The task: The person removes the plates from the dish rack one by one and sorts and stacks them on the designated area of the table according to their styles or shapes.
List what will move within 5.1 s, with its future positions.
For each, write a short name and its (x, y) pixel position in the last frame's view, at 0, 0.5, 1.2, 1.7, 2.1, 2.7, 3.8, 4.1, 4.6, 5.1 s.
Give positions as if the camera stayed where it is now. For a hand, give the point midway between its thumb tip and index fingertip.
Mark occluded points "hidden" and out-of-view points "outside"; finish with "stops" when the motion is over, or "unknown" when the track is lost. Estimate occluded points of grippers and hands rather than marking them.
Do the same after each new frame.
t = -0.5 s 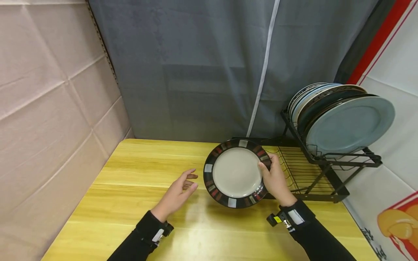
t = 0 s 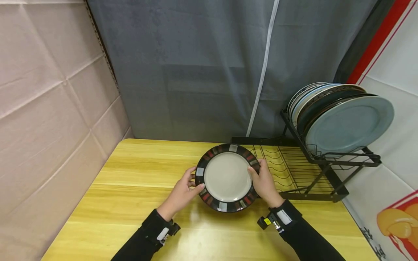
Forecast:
white plate with dark striped rim: (228, 178) (226, 179) (224, 178) (210, 169) (186, 163) (149, 161) (136, 170) stops
left hand: (202, 176) (202, 177) (199, 178) (185, 175) (164, 175) (133, 178) (122, 186) stops
right hand: (254, 166) (253, 167) (250, 164) (257, 163) (262, 163) (263, 165) (268, 168) stops

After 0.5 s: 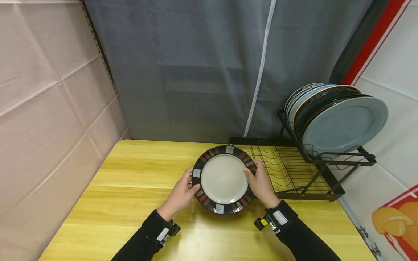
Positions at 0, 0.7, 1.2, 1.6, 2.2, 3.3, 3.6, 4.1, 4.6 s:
white plate with dark striped rim: (224, 179) (222, 179) (208, 170) (184, 163) (147, 162) (133, 171) stops
left hand: (200, 177) (197, 179) (183, 176) (162, 176) (131, 179) (118, 188) stops
right hand: (251, 168) (248, 164) (255, 163) (259, 164) (261, 165) (266, 168) stops

